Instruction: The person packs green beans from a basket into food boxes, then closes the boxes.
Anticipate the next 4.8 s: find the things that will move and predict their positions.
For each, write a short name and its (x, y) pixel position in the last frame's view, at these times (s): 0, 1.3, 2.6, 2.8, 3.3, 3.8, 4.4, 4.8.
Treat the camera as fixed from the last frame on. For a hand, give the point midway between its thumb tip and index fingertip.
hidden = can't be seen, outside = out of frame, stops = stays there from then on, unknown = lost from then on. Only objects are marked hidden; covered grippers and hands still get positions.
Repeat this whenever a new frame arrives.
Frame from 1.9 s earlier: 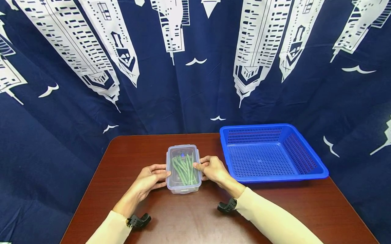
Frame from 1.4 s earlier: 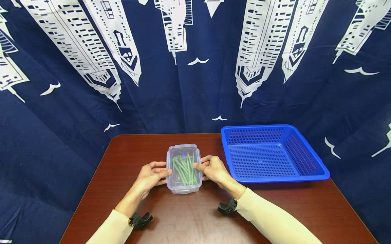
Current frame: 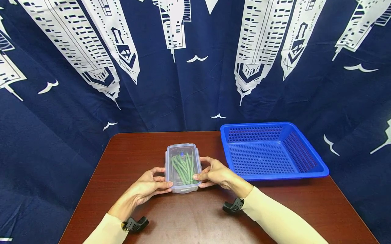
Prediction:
left hand: (174, 177) (174, 178) (175, 152) (173, 153) (173, 168) stops

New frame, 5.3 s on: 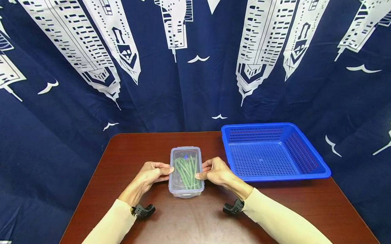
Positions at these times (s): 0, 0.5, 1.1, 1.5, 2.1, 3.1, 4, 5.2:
clear lidded food box with green beans: (186, 171) (185, 172) (185, 172) (186, 172) (185, 173) (181, 170) (183, 171) (179, 176)
left hand: (178, 170) (176, 169) (177, 168) (174, 167) (178, 168) (177, 175) (179, 183) (177, 166)
right hand: (202, 174) (203, 169) (202, 172) (202, 172) (199, 177) (197, 151) (195, 156) (194, 170)

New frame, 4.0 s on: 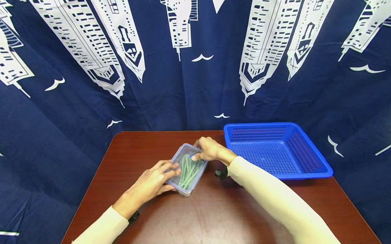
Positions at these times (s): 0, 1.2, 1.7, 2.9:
clear lidded food box with green beans: (186, 169) (182, 174) (181, 175) (185, 175)
left hand: (182, 181) (180, 164) (181, 165) (188, 172)
right hand: (197, 155) (196, 169) stops

